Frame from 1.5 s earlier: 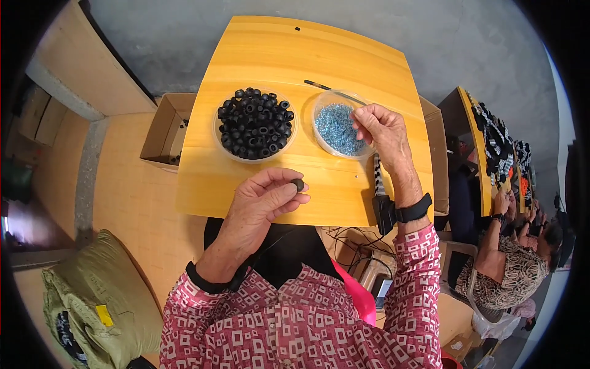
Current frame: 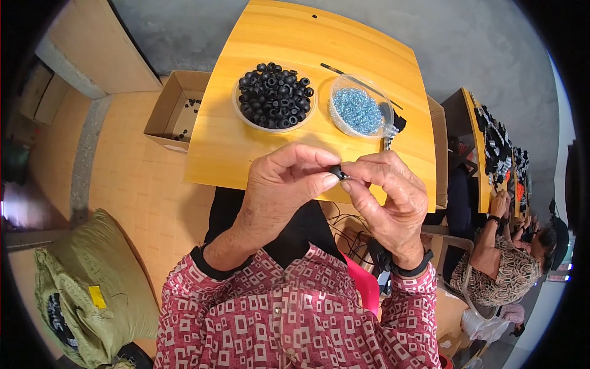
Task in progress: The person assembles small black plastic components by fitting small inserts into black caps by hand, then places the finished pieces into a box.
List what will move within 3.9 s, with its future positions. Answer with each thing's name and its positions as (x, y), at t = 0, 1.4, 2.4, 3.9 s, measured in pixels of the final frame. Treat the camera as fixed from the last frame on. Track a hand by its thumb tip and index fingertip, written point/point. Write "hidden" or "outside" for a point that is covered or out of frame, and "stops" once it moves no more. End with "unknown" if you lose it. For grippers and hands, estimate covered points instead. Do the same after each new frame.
black plastic cap: (337, 172) (339, 176) (332, 168) (324, 152)
small translucent blue bead: (347, 177) (344, 177) hidden (327, 152)
left hand: (330, 182)/(333, 163) (327, 175)/(332, 166) (321, 171)/(326, 164) (315, 153)/(320, 146)
right hand: (350, 184)/(350, 171) (344, 192)/(351, 176) (340, 186)/(339, 170) (307, 76)/(297, 69)

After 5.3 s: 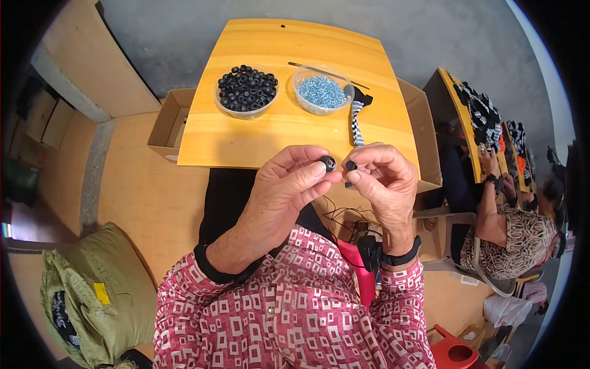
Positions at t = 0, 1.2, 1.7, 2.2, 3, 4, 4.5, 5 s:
black plastic cap: (327, 163) (330, 209) (331, 215) (328, 214) (328, 218) (325, 227) (327, 223) (321, 223)
small black plastic insert: (351, 166) (344, 211) (342, 217) (344, 219) (335, 225) (331, 235) (334, 230) hidden
left hand: (315, 165)/(321, 152) (318, 212)/(329, 200) (319, 214)/(329, 205) (319, 214)/(327, 205) (319, 215)/(326, 209) (318, 228)/(324, 218) (318, 225)/(326, 215) (313, 224)/(320, 214)
right hand: (348, 177)/(354, 157) (344, 222)/(349, 204) (342, 230)/(345, 214) (344, 230)/(347, 216) (340, 228)/(340, 220) (335, 241)/(336, 230) (338, 235)/(341, 229) (331, 236)/(332, 230)

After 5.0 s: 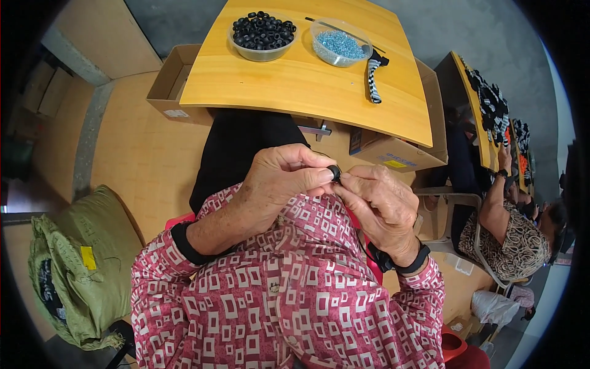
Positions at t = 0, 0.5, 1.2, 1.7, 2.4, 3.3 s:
black plastic cap: (334, 173) (334, 177) (333, 180) (329, 179) (331, 177) (322, 190)
small black plastic insert: hidden hidden (340, 186) (339, 184) (338, 182) (328, 193)
left hand: (326, 173)/(333, 164) (326, 182)/(332, 167) (326, 188)/(331, 176) (320, 184)/(325, 173) (324, 185)/(327, 171) (311, 192)/(319, 165)
right hand: (344, 189)/(346, 180) (346, 190)/(348, 182) (339, 196)/(346, 189) (335, 193)/(341, 178) (340, 188)/(346, 179) (330, 203)/(329, 182)

